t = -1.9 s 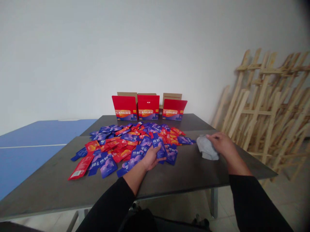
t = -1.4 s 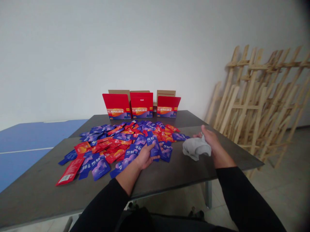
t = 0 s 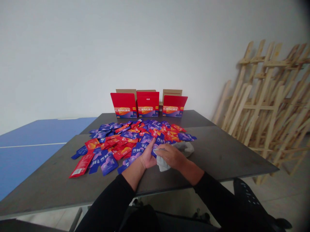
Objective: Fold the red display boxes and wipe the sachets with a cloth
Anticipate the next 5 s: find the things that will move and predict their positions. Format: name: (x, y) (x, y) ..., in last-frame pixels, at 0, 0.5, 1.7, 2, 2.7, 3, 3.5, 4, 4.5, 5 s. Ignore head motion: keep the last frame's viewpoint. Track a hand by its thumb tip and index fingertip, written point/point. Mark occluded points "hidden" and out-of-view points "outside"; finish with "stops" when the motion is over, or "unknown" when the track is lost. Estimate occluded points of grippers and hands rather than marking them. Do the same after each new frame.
gray cloth: (177, 151) (177, 152) (180, 150) (185, 151) (180, 150) (175, 159) (178, 153) (179, 150) (172, 154) (176, 154)
purple sachet: (157, 146) (158, 152) (159, 148) (162, 152) (158, 144) (157, 145) (161, 150) (163, 152) (157, 144) (158, 154)
left hand: (156, 140)/(167, 148) (160, 144)/(166, 149) (160, 143)/(163, 143) (163, 147)/(167, 145) (158, 142)/(159, 141) (159, 145)/(159, 141) (162, 144)/(164, 142) (163, 146)/(168, 145) (155, 138)/(164, 145) (159, 141)/(169, 148)
right hand: (159, 155)/(154, 155) (162, 150)/(156, 150) (163, 150)/(159, 151) (170, 142)/(166, 143) (174, 140)/(171, 140) (165, 150)/(161, 152) (165, 149)/(162, 150) (174, 138)/(171, 139) (156, 156)/(152, 158) (162, 146)/(158, 145)

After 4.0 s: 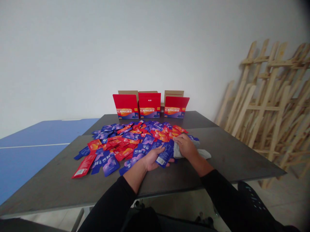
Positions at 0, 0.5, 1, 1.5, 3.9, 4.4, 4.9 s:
gray cloth: (182, 151) (174, 155) (178, 156) (182, 155) (181, 163) (178, 168) (178, 168)
purple sachet: (165, 154) (159, 146) (160, 156) (163, 154) (224, 148) stops
purple sachet: (192, 138) (192, 138) (192, 138) (192, 138) (183, 138) (175, 135) (163, 151)
left hand: (165, 147)/(170, 147) (157, 140)/(166, 146) (161, 142)/(171, 150) (166, 154)/(169, 147) (170, 165)/(174, 158) (169, 151)/(172, 148) (162, 143)/(167, 143)
right hand: (176, 140)/(173, 140) (158, 157)/(153, 160) (164, 147)/(160, 146) (174, 140)/(172, 140) (183, 142)/(185, 134) (176, 141)/(175, 130) (170, 153)/(161, 144)

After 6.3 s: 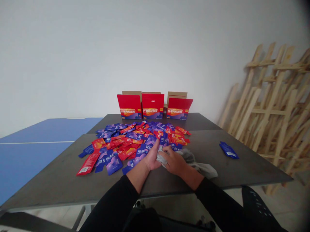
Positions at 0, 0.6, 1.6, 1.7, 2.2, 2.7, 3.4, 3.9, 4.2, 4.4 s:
gray cloth: (185, 160) (191, 156) (187, 154) (189, 154) (187, 152) (183, 159) (193, 154) (186, 153) (189, 150) (191, 151)
purple sachet: (162, 142) (167, 156) (165, 152) (166, 153) (161, 146) (161, 149) (166, 152) (164, 144) (166, 152) (167, 153)
left hand: (160, 140)/(168, 148) (170, 151)/(174, 150) (165, 147)/(168, 143) (166, 149)/(170, 144) (160, 141)/(166, 142) (161, 144)/(164, 144) (164, 143)/(171, 146) (161, 139)/(169, 145) (164, 141)/(171, 147) (167, 143)/(173, 147)
right hand: (162, 161)/(158, 154) (176, 145)/(174, 141) (173, 151)/(167, 147) (176, 149)/(170, 145) (180, 143)/(175, 139) (169, 153)/(163, 151) (176, 147)/(171, 143) (165, 157)/(160, 153) (168, 153)/(163, 148) (173, 147)/(169, 142)

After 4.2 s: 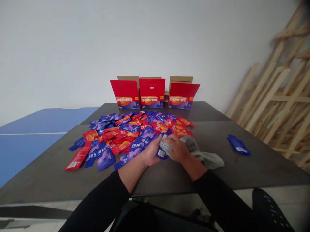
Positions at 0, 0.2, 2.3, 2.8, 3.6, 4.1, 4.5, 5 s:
gray cloth: (191, 148) (193, 149) (185, 164) (180, 167) (180, 167) (180, 167) (180, 167) (188, 154)
purple sachet: (163, 148) (164, 150) hidden (222, 138) stops
red sachet: hidden hidden (181, 134) (181, 134) (182, 134) (185, 132) (168, 144) (155, 136)
left hand: (162, 135)/(170, 142) (165, 137)/(172, 142) (174, 160)/(179, 147) (172, 160)/(180, 148) (173, 161)/(179, 149) (175, 153)/(175, 140) (173, 144)/(172, 138) (154, 130)/(158, 128)
right hand: (167, 148)/(161, 142) (172, 142)/(168, 135) unknown

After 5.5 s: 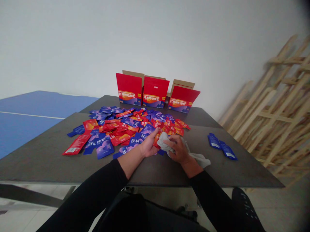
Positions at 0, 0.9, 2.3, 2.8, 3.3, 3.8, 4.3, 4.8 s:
gray cloth: (179, 149) (186, 147) (191, 148) (189, 148) (180, 148) (185, 146) (188, 147) (177, 146)
red sachet: (158, 139) (164, 147) (161, 142) (156, 134) (161, 135) (163, 147) (163, 140) (163, 134)
left hand: (159, 128)/(167, 135) (169, 143)/(171, 143) (160, 133)/(169, 136) (158, 132)/(160, 129) (161, 130)/(165, 130) (165, 135)/(170, 139) (162, 132)/(169, 136) (162, 132)/(167, 140)
right hand: (168, 149)/(163, 142) (174, 139)/(173, 131) (177, 137)/(175, 131) (176, 139)/(174, 132) (165, 153)/(156, 148) (170, 143)/(166, 136) (175, 139)/(174, 131) (165, 151)/(158, 146)

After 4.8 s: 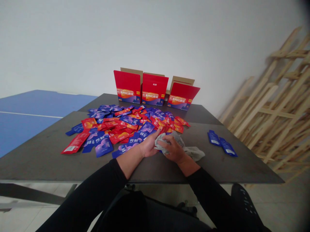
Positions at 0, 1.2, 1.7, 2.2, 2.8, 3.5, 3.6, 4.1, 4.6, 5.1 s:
gray cloth: (176, 143) (188, 151) (188, 151) (188, 151) (184, 144) (185, 139) (185, 139) (184, 140) (177, 146) (177, 147)
red sachet: (162, 131) (159, 134) (208, 125) (218, 139) stops
purple sachet: hidden (167, 151) (167, 151) (167, 151) (167, 151) (169, 141) (169, 140) (156, 130) (159, 136) (164, 133)
left hand: (161, 130)/(166, 138) (161, 128)/(167, 127) (169, 137)/(172, 135) (171, 144)/(173, 136) (167, 144)/(167, 141) (170, 150)/(173, 140) (170, 148)/(172, 144) (165, 134)/(164, 131) (158, 126)/(166, 132) (160, 128)/(169, 137)
right hand: (164, 149)/(157, 144) (166, 136)/(166, 141) (210, 128)/(208, 131) (221, 137)/(222, 140) (173, 139)/(173, 135) (185, 133)/(188, 131) (186, 133)/(189, 131) (184, 134)/(186, 133) (170, 144)/(167, 137) (161, 149)/(155, 146)

